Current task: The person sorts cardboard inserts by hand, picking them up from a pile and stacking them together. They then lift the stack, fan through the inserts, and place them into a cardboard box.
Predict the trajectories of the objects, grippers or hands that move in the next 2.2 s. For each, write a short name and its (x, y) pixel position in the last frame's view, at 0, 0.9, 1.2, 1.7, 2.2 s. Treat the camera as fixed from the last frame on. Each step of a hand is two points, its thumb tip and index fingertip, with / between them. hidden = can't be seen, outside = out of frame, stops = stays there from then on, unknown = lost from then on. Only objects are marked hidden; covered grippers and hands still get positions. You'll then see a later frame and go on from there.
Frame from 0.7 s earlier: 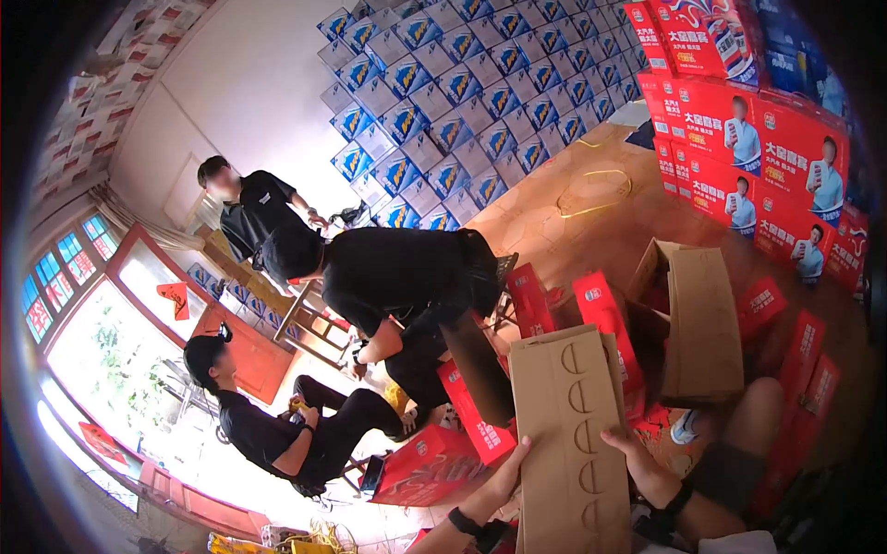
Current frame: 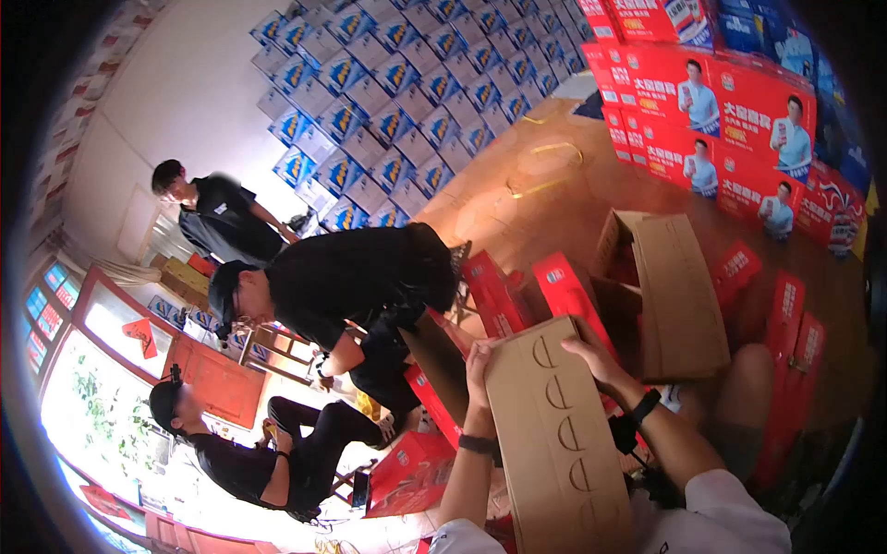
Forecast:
left hand: (485, 347)/(498, 344) (480, 371)/(500, 367) (487, 381)/(507, 381) (487, 388)/(507, 389) (492, 393)/(515, 394)
right hand: (564, 339)/(557, 316) (568, 325)/(555, 329) (574, 321)/(549, 330) (560, 322)/(552, 333) (574, 324)/(556, 329)

